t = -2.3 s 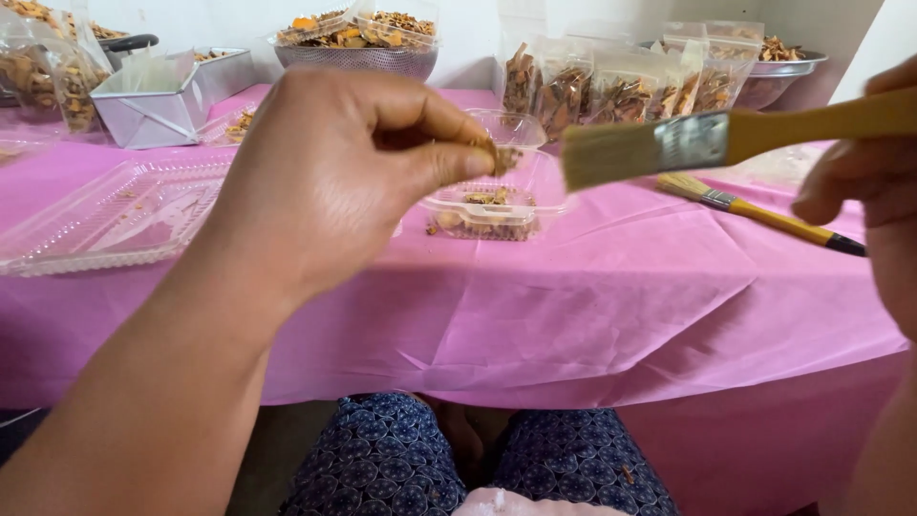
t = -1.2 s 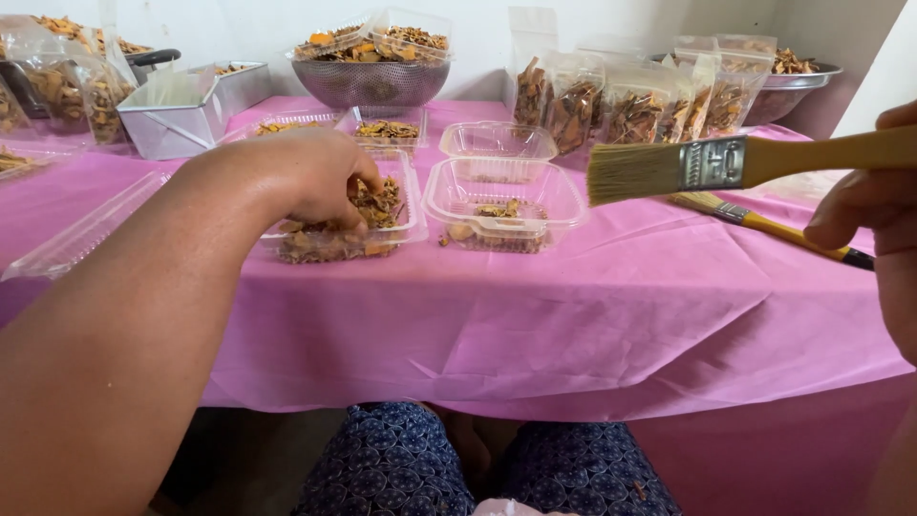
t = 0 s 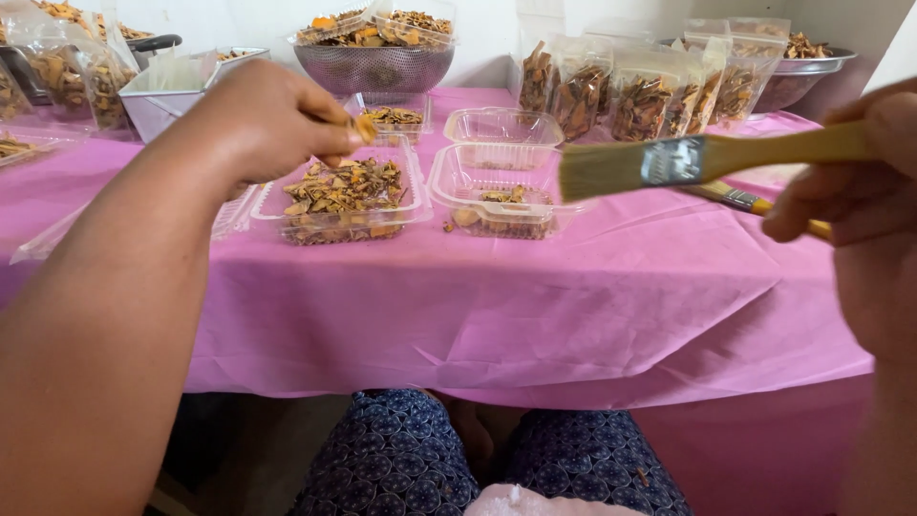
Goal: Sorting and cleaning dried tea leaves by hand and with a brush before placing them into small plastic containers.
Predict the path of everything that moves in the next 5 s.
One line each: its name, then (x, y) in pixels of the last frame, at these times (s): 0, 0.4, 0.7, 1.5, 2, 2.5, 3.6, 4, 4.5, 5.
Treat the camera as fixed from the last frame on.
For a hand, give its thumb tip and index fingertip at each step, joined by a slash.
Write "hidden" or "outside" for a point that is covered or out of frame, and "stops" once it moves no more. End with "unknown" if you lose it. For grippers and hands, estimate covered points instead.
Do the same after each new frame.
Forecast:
yellow-handled flat paintbrush: (759, 151) (593, 82) (577, 127) (575, 118) (617, 93) (780, 83) (741, 109) (747, 114) (736, 124) (608, 150)
golden dried tea slice: (364, 129) (401, 108) (400, 93) (394, 56) (419, 48) (545, 127) hidden hidden hidden hidden
dark brown pointed dried leaf: hidden hidden hidden hidden hidden hidden hidden hidden (342, 157) (444, 128)
left hand: (359, 145)/(360, 139) (407, 135)/(407, 142) (395, 112)/(394, 115) (387, 64)/(403, 71) (412, 63)/(422, 82) (541, 139)/(524, 132) (313, 190)/(286, 177) (292, 184)/(298, 158) (320, 154)/(335, 145) (415, 143)/(422, 123)
right hand: (868, 119)/(828, 124) (657, 44)/(657, 58) (638, 65)/(629, 80) (647, 67)/(642, 93) (691, 64)/(683, 85) outside/(851, 64) (849, 93)/(802, 92) (856, 97)/(812, 99) (834, 105)/(794, 112) (682, 113)/(685, 121)

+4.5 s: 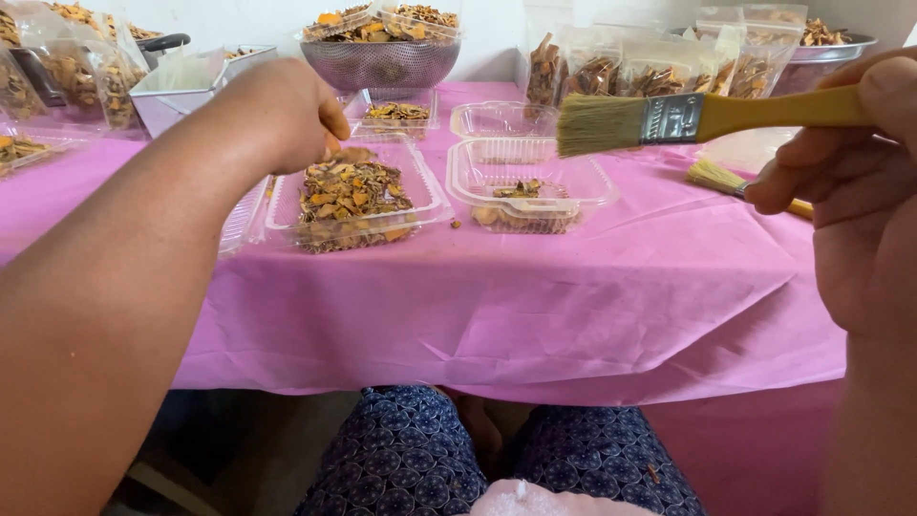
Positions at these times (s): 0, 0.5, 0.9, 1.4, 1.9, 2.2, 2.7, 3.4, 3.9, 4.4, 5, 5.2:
yellow-handled flat paintbrush: (759, 113) (627, 142) (741, 76) (700, 171) (800, 129) (767, 135) (769, 116) (725, 94) (708, 120) (780, 121) (791, 117) (767, 122)
dark brown pointed dried leaf: (352, 153) (456, 122) (488, 123) (514, 110) hidden hidden hidden hidden hidden hidden hidden hidden
round orange dried tea slice: hidden hidden hidden hidden hidden hidden (393, 138) (479, 170) (482, 152) (536, 125) hidden hidden
left hand: (330, 150)/(345, 141) (427, 138)/(434, 117) (447, 139)/(466, 71) (474, 115)/(506, 56) (410, 152)/(448, 152) (316, 214)/(341, 201) (394, 146)/(400, 125) (482, 170)/(471, 117) (472, 153)/(460, 111) (536, 113)/(548, 112) (369, 111)/(385, 129) (317, 198)/(333, 172)
right hand: (867, 91)/(822, 99) (706, 102)/(708, 111) (847, 64)/(811, 76) (789, 116)/(769, 147) outside/(874, 107) (901, 125)/(856, 110) (886, 98)/(848, 95) (814, 91)/(780, 92) (807, 92)/(786, 98) (880, 103)/(845, 102) (912, 101)/(860, 101) (873, 99)/(831, 101)

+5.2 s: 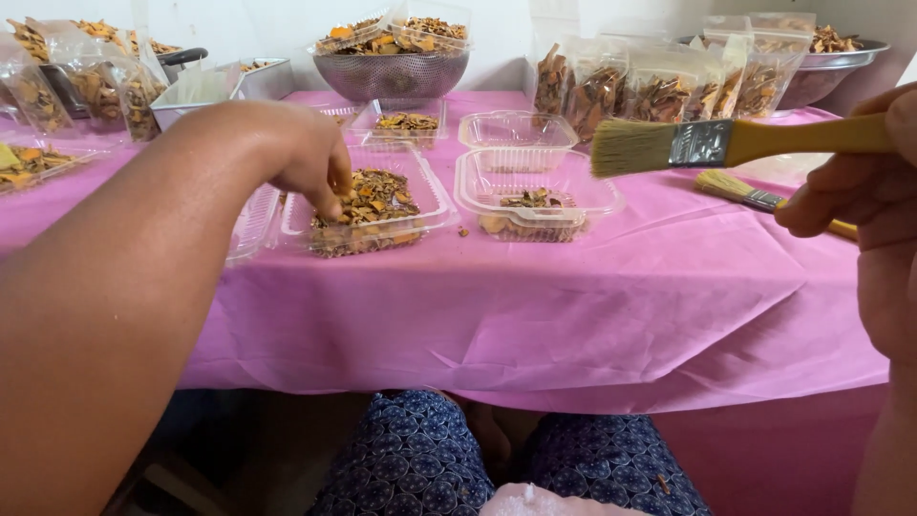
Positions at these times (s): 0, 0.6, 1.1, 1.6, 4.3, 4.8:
left hand: (334, 213)/(349, 187) (322, 199)/(341, 198) (332, 206)/(342, 199) (353, 161)/(356, 153) (353, 219)/(384, 198) (374, 226)/(390, 200)
right hand: (896, 118)/(852, 119) (906, 121)/(859, 120) (916, 128)/(863, 122) (901, 115)/(858, 118) unknown

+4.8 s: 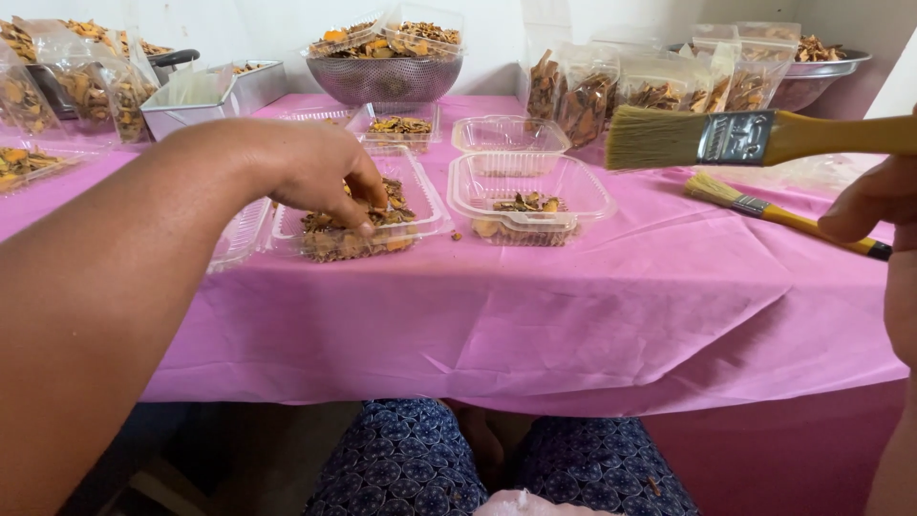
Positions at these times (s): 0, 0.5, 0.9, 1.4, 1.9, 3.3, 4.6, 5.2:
yellow-handled flat paintbrush: hidden (813, 144) (557, 105) (502, 82) (500, 66) (749, 63) (792, 109) (794, 118)
thin brown dried tea piece: hidden (364, 182) (364, 157) (376, 141) (367, 139) (523, 160) hidden hidden
left hand: (367, 233)/(383, 207) (356, 185)/(369, 181) (361, 153)/(359, 148) (368, 122)/(363, 117) (362, 123)/(354, 111) (543, 156)/(549, 147) (383, 211)/(404, 174) (360, 202)/(389, 190)

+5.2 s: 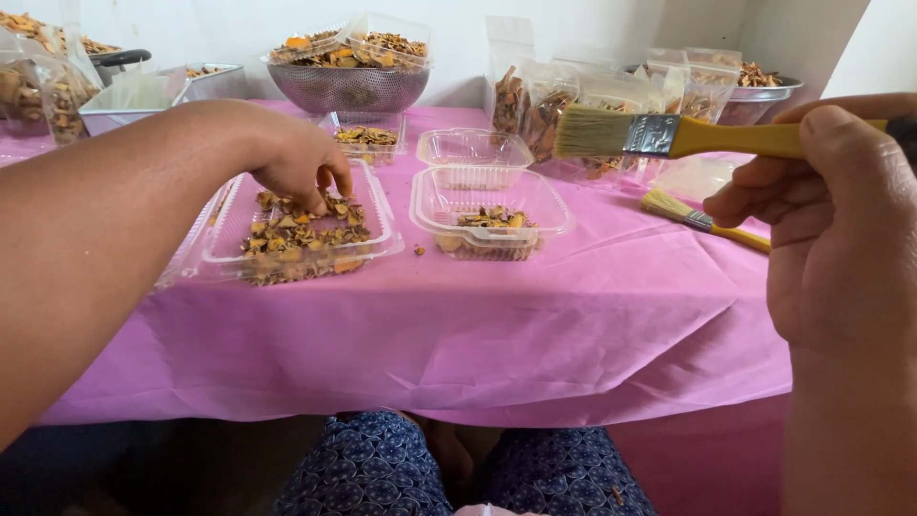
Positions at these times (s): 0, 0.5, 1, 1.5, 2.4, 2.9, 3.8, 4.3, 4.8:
yellow-handled flat paintbrush: (731, 139) (737, 143) (440, 252) (481, 233) (526, 252) (665, 106) (635, 150) (596, 186) (606, 194)
left hand: (316, 212)/(348, 199) (341, 239)/(359, 201) (303, 240)/(372, 207) (304, 238)/(358, 229) (304, 236)/(366, 214) (303, 236)/(369, 207) (307, 236)/(367, 203) (308, 200)/(360, 192) (300, 224)/(338, 203)
right hand: (814, 127)/(779, 132) (819, 141)/(785, 137) (462, 288)/(451, 241) (513, 248)/(495, 222) (626, 198)/(601, 173) (752, 137)/(712, 100) (711, 151)/(678, 133) (631, 173)/(614, 170) (644, 179)/(630, 170)

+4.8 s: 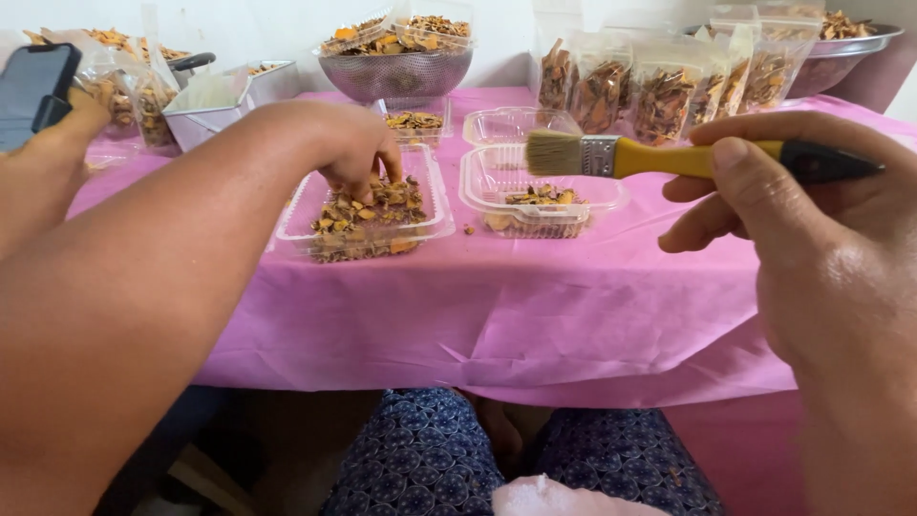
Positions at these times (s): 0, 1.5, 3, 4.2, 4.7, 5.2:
yellow-handled flat paintbrush: (673, 161) (680, 161) (578, 107) (604, 82) (669, 74) hidden
pinch of brown and orange dried tea pieces: hidden (390, 131) (419, 116) (438, 121) (383, 118) (365, 115)
left hand: (361, 206)/(394, 185) (392, 156)/(390, 158) (435, 132)/(442, 117) (457, 144)/(467, 140) (394, 137)/(407, 131) (374, 134)/(391, 141)
right hand: (718, 142)/(701, 134) (754, 146)/(725, 137) (611, 99)/(593, 84) (662, 44)/(641, 57) (766, 56)/(726, 55) (889, 75)/(821, 96)

